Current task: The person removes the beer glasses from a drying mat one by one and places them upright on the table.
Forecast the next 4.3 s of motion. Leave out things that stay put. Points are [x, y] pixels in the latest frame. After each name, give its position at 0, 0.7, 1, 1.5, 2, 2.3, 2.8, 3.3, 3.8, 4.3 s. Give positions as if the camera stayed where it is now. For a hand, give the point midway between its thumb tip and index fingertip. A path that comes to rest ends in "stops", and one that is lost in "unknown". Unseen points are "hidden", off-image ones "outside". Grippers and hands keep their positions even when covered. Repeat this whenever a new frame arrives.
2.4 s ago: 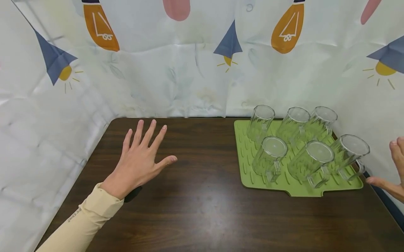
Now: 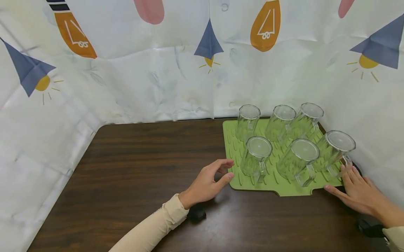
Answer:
left hand: [228, 169] [249, 178] [255, 179] [260, 180] [260, 178] [261, 178] [260, 177] [257, 176] [253, 176] [251, 176]

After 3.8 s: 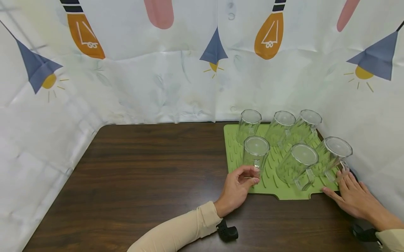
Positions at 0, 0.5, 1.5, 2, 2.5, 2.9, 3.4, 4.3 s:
clear glass beer mug: [255, 157] [253, 155] [254, 154] [252, 150] [247, 148] [243, 144] [237, 140] [222, 136]
left hand: [255, 178] [253, 177] [250, 177] [245, 175] [240, 172] [234, 166] [226, 162] [209, 159]
right hand: [330, 179] [336, 181] [386, 171] unknown

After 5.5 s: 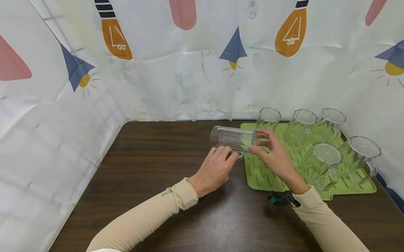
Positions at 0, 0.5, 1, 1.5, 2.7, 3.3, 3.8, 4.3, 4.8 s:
left hand: [224, 161] [227, 167] [228, 169] [229, 168] [209, 151] [208, 152] [208, 150] [213, 151] [216, 150]

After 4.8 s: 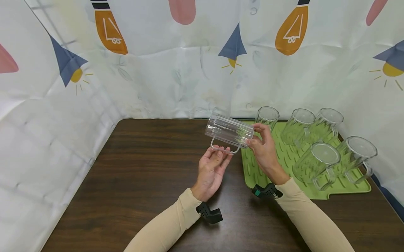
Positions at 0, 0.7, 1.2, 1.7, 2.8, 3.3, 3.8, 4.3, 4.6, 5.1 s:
clear glass beer mug: [229, 132] [229, 132] [226, 129] [225, 125] [222, 118] [220, 115] [219, 113] [215, 113] [212, 114] [211, 116]
left hand: [215, 150] [214, 148] [211, 147] [209, 142] [205, 134] [204, 131] [204, 128] [203, 127] stops
right hand: [245, 134] [244, 131] [243, 127] [255, 122] [310, 117] [358, 117] [392, 127] [375, 148] [365, 157] [365, 163]

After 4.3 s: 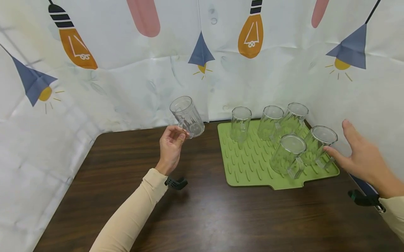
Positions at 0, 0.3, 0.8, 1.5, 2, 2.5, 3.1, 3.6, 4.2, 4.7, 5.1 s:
clear glass beer mug: [187, 118] [185, 118] [186, 120] [190, 123] [190, 123] [193, 122] [197, 122] [199, 123] stops
left hand: [177, 132] [175, 132] [176, 134] [182, 137] [184, 135] [187, 134] [191, 134] [193, 135] [196, 137] [191, 137] [195, 138]
right hand: [333, 135] [327, 144] [328, 150] [323, 158] [318, 163] stops

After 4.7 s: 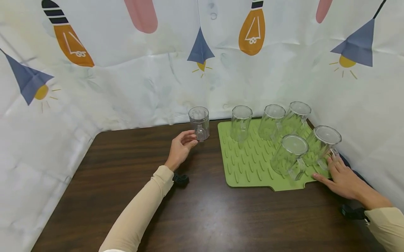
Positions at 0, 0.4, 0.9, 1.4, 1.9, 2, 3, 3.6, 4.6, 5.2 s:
left hand: [190, 137] [194, 137] [216, 142] [239, 151] [254, 158] [257, 159] [285, 172] [293, 175] [301, 176] [301, 176]

